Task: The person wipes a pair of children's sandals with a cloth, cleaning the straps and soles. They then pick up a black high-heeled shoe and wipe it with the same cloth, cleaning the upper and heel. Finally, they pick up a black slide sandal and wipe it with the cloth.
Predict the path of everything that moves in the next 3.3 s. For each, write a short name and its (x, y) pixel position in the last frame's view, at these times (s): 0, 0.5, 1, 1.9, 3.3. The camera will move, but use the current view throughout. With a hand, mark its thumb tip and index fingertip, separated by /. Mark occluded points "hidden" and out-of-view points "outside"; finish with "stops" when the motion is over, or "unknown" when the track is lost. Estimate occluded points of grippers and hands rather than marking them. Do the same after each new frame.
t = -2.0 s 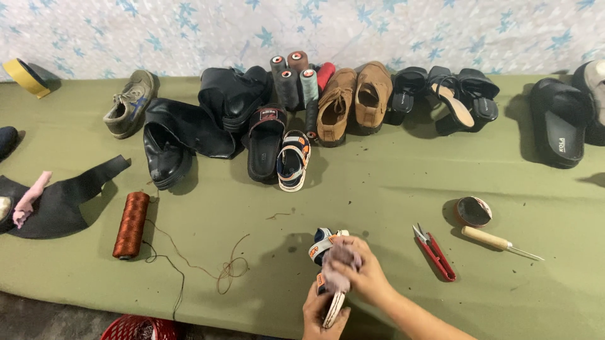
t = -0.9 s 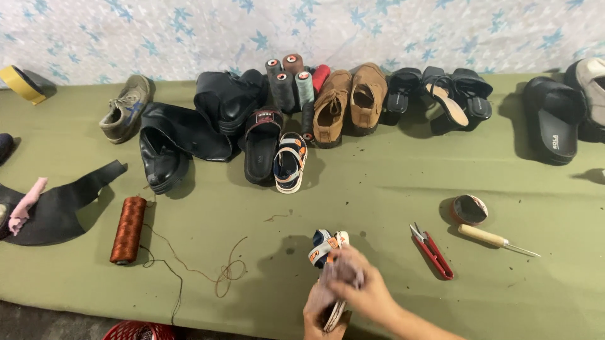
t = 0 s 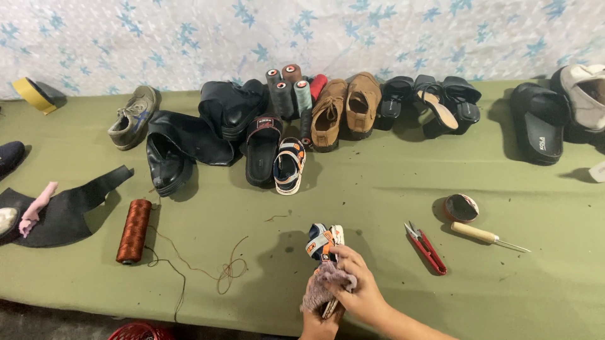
navy, orange and white child's sandal: (327, 267) (328, 270) (319, 271) (322, 275) (354, 264)
mauve cleaning cloth: (326, 283) (326, 213) (325, 236) (323, 249) (356, 293)
left hand: (347, 301)/(328, 270) (346, 303)/(339, 286) (333, 302)/(324, 287) (336, 309)/(335, 300) (354, 308)/(324, 265)
right hand: (327, 286)/(332, 278) (330, 214)/(335, 204) (334, 247)/(336, 237) (327, 258)/(317, 242) (357, 287)/(344, 279)

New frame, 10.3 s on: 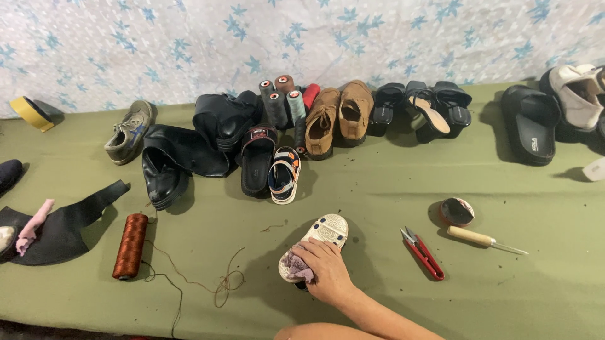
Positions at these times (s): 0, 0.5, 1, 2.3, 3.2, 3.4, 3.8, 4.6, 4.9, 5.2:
navy, orange and white child's sandal: (315, 247) (314, 247) (315, 258) (330, 260) (330, 259) (331, 253) (328, 262) (329, 263) (327, 269) (326, 260)
mauve cleaning cloth: (299, 267) (299, 266) (302, 271) (342, 242) (341, 215) (335, 257) (330, 231) (332, 278) (331, 224) (329, 265)
right hand: (306, 276)/(295, 249) (305, 275)/(295, 249) (318, 288)/(307, 260) (345, 246)/(333, 223) (339, 223)/(339, 209) (338, 267)/(329, 244) (332, 241)/(324, 222) (334, 289)/(326, 258) (334, 233)/(327, 213) (330, 278)/(323, 245)

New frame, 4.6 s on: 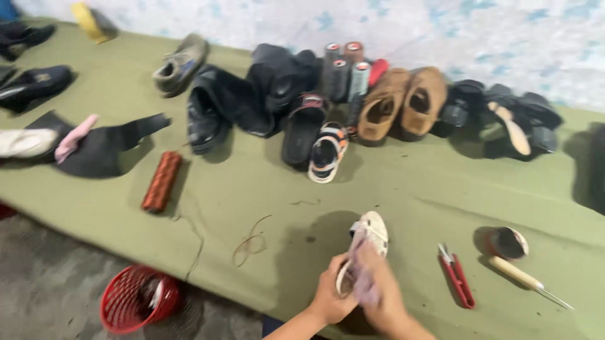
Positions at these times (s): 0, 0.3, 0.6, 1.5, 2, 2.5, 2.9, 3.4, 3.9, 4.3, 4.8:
navy, orange and white child's sandal: (362, 253) (358, 258) (359, 249) (364, 252) (363, 241) (374, 216) (379, 222) (390, 216) (355, 169) stops
mauve cleaning cloth: (362, 269) (369, 214) (362, 257) (382, 252) (390, 270) (392, 284) (390, 288) (380, 285) (378, 283) (383, 281) (384, 286)
left hand: (361, 292)/(355, 257) (356, 291)/(353, 254) (360, 286)/(351, 250) (361, 286)/(358, 253) (362, 268)/(354, 237) (374, 256)/(398, 240) (339, 206)/(332, 186) (384, 247)/(375, 207) (353, 191)/(352, 167) (354, 186)/(337, 163) (358, 184)/(334, 164)
right hand: (361, 280)/(361, 248) (371, 224)/(368, 201) (362, 269)/(362, 235) (384, 269)/(387, 241) (388, 275)/(389, 258) (399, 287)/(393, 262) (396, 295)/(391, 268) (391, 299)/(387, 270) (386, 298)/(384, 271) (382, 297)/(389, 264) (475, 201)/(505, 171)

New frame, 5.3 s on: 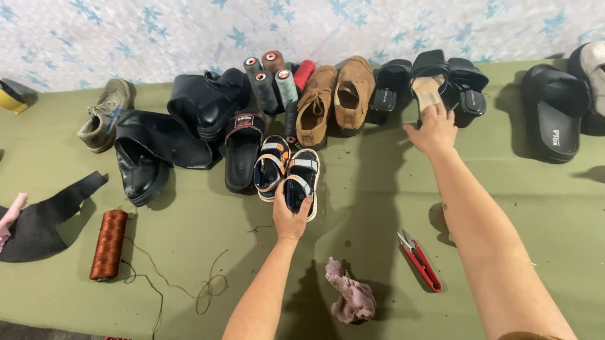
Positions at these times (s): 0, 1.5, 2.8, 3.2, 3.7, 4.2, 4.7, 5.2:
mauve cleaning cloth: (350, 294) (350, 294) (359, 196) (330, 202) (339, 216) (335, 191) (331, 222) (333, 211)
black heeled sandal with black insole: (389, 89) (395, 104) (340, 210) (342, 217) (341, 212) (346, 220) stops
black high heel with tan insole: (429, 90) (418, 105) stops
left hand: (313, 197)/(285, 180) (308, 193)/(285, 179) (355, 247)/(326, 216) (369, 261)/(341, 231) (356, 258)/(346, 232) (369, 277)/(350, 239) (361, 268)/(351, 246) (364, 269)/(348, 242)
right hand: (407, 127)/(428, 114) (396, 129)/(400, 110) (360, 208)/(358, 193) (330, 204)/(336, 201) (334, 246)/(330, 226) (329, 200)/(336, 184) (327, 225)/(333, 214) (325, 215)/(347, 200)

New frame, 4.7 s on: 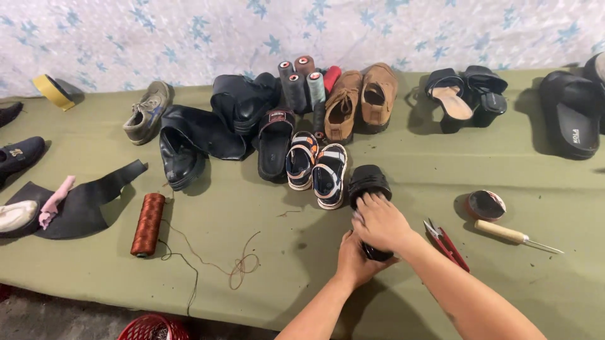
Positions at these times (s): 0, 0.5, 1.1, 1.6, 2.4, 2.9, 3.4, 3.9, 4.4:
mauve cleaning cloth: (359, 215) (359, 207) (360, 216) (360, 204) (360, 185) (361, 198) (359, 192) (392, 198) (392, 198)
black heeled sandal with black insole: (372, 212) (375, 212) (375, 216) (375, 212) (376, 193) (377, 206) (375, 199) (385, 198) (385, 198)
right hand: (357, 217)/(363, 207) (352, 210)/(373, 197) (347, 217)/(365, 207) (342, 206)/(361, 184) (346, 194)/(372, 196) (345, 208)/(369, 207) (348, 200)/(364, 199) (420, 243)/(423, 213) outside

